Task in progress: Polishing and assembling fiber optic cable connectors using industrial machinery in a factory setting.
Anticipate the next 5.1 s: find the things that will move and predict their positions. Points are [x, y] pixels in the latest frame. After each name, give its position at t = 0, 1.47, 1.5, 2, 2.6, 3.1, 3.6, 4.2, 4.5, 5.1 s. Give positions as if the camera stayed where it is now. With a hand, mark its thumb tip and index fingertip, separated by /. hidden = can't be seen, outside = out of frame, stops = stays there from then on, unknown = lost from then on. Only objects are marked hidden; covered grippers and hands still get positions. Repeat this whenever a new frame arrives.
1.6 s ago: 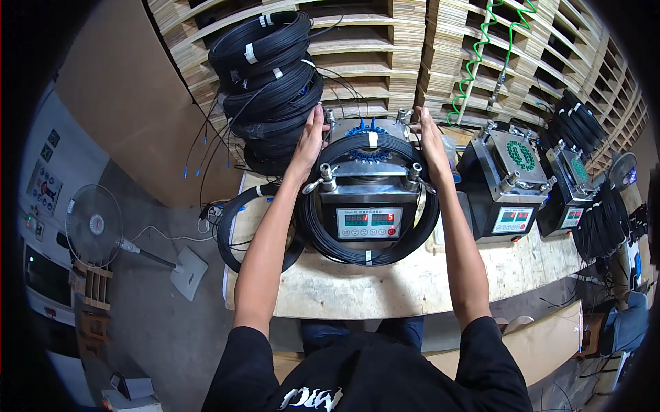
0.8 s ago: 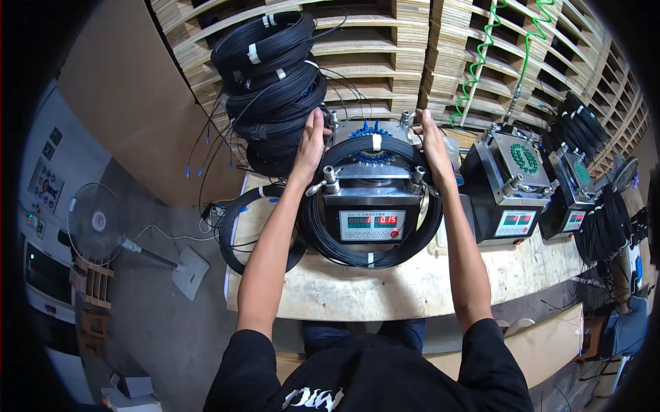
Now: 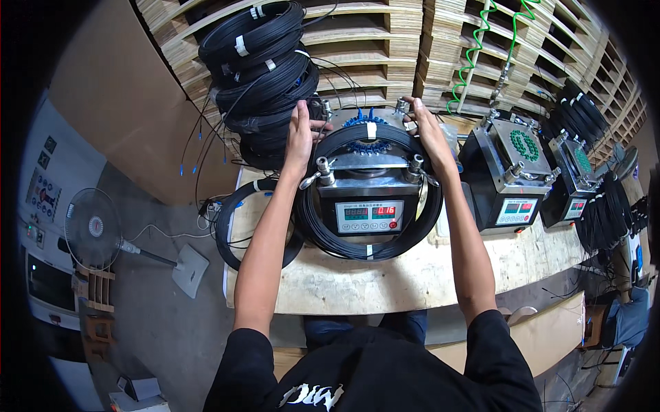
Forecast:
left hand: [300, 102]/[305, 103] [294, 104]/[296, 100] [294, 104]/[295, 101] [299, 104]/[301, 99] [295, 102]/[298, 97] [290, 106]/[292, 108] [297, 107]/[299, 109] [301, 107]/[305, 106] [298, 107]/[300, 106] [302, 109]/[305, 112]
right hand: [417, 101]/[405, 99] [429, 99]/[412, 101] [430, 99]/[411, 101] [435, 100]/[426, 98] [440, 102]/[434, 101] [433, 101]/[422, 100] stops

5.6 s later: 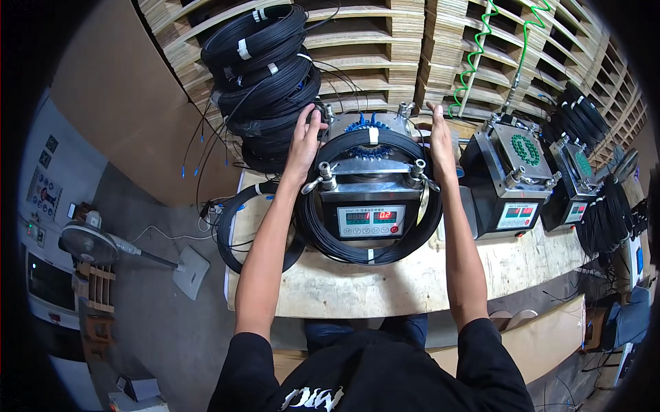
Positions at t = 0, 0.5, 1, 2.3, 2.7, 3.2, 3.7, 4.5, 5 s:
right hand: [442, 108]/[427, 105] [439, 106]/[422, 105] [432, 105]/[418, 100] [426, 107]/[412, 105] [442, 109]/[417, 106] [433, 107]/[412, 104] [431, 110]/[418, 109] [430, 108]/[420, 105] [437, 108]/[425, 106]

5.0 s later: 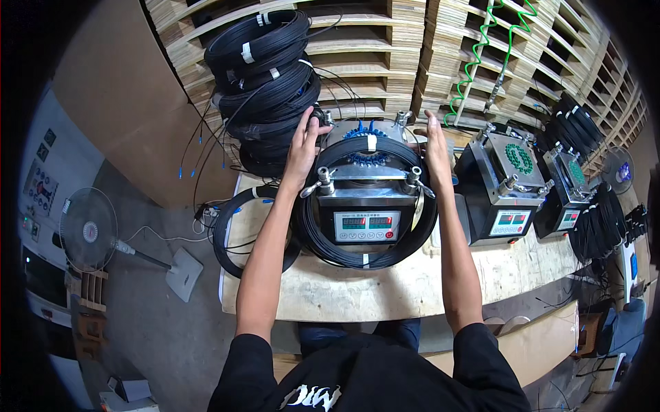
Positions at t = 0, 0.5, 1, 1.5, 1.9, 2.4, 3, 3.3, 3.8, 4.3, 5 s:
right hand: [434, 117]/[422, 114] [433, 116]/[418, 113] [423, 118]/[410, 113] [433, 118]/[422, 114] [429, 117]/[416, 111] [425, 118]/[418, 111] [429, 118]/[421, 111] [426, 120]/[417, 111] [422, 122]/[418, 115] [421, 126]/[419, 113] [405, 110]/[408, 118]

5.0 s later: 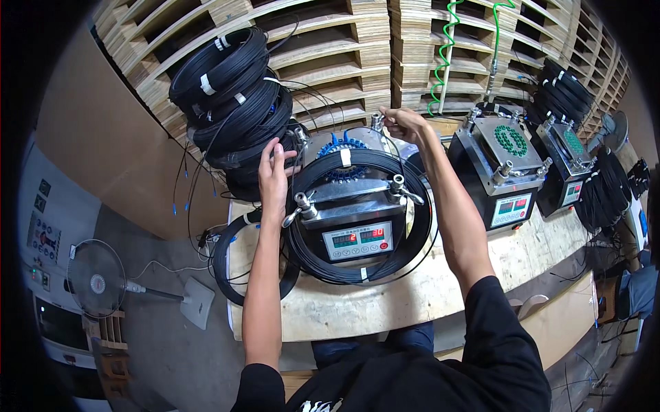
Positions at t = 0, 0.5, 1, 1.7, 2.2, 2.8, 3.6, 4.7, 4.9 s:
metal clamp lever: [294, 215] [294, 215] [294, 215] [294, 215] [294, 215] [294, 215] [292, 209] [313, 207] [314, 207]
metal clamp lever: [383, 117] [379, 120] [379, 118] [364, 124] stops
metal clamp lever: [297, 133] [297, 133] [297, 133] [296, 137] [296, 134] [313, 132] [300, 140] stops
left hand: [277, 145]/[278, 139] [279, 147]/[275, 140] [284, 148]/[277, 141] [285, 127]/[295, 125] [287, 126]/[291, 126] [290, 112]/[326, 124] [293, 209]/[290, 208] [327, 214]/[291, 187] [333, 203]/[277, 173]
right hand: [380, 110]/[384, 118] [378, 110]/[380, 118] [387, 120]/[385, 115] [387, 131]/[377, 112] [397, 139]/[384, 130] [401, 140]/[389, 131] [429, 185]/[425, 173] [421, 187]/[414, 186] [415, 187]/[416, 202]

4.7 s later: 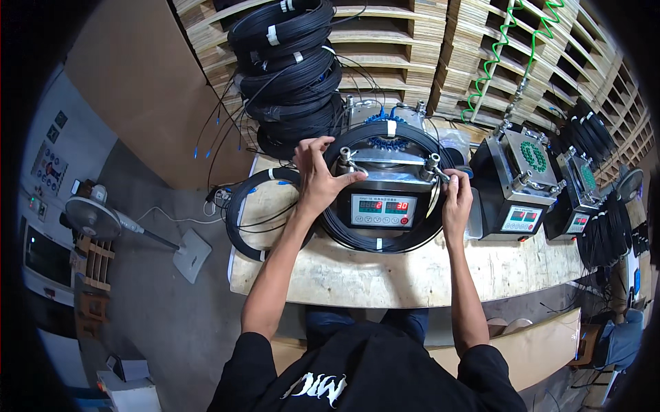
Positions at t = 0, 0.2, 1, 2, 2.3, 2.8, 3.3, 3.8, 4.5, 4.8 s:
metal clamp lever: [442, 174] [439, 174] [438, 176] [420, 169] stops
left hand: [365, 176]/[337, 144] [373, 168]/[329, 126] [360, 172]/[332, 130] [372, 116]/[365, 100] [381, 114]/[370, 107] [381, 116]/[373, 113] [387, 113]/[378, 110] [398, 97]/[394, 105] [380, 116]/[382, 112] [377, 125]/[377, 117]
right hand: [453, 174]/[446, 173] [447, 174]/[444, 188] [441, 182]/[447, 174] [390, 113]/[399, 107] [390, 118]/[392, 115] [399, 117]/[405, 112] [401, 120]/[406, 115] [399, 114]/[397, 107] [406, 115]/[400, 107] [413, 133]/[403, 123]

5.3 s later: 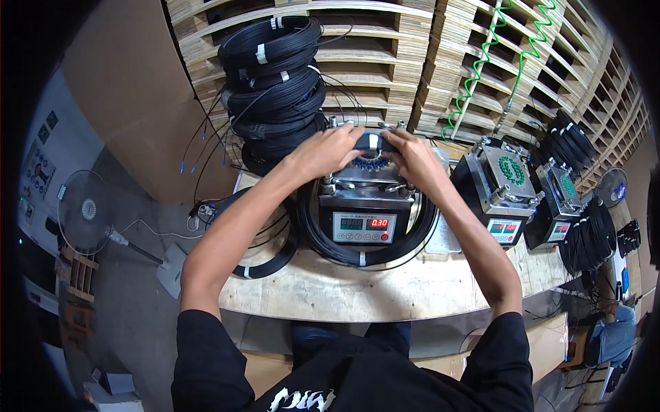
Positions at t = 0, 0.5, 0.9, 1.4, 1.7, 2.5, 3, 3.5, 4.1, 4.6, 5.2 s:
black fiber cable coil with white tape: [366, 201] [361, 279] [347, 310] stops
square metal polishing plate with blue holders: [368, 160] [368, 160] [368, 160] [368, 160] [368, 160] [368, 160] [368, 152] [357, 103] [341, 111] [326, 111] [328, 111]
left hand: [361, 153]/[360, 131] [351, 225]/[348, 202] [339, 267]/[335, 255] [337, 268]/[334, 256] [336, 266]/[332, 256] [330, 256]/[326, 249] [337, 154]/[332, 146] [335, 132]/[334, 124] [323, 144]/[318, 147] [322, 148]/[318, 152] [308, 149]/[305, 155]
right hand: [389, 154]/[386, 134] [381, 226]/[380, 207] [353, 264]/[355, 253] [352, 268]/[355, 256] [354, 265]/[357, 258] [380, 253]/[377, 245] [392, 140]/[395, 150] [386, 68]/[385, 78] [362, 95]/[366, 78] [357, 113]/[347, 84] [484, 100]/[486, 97]

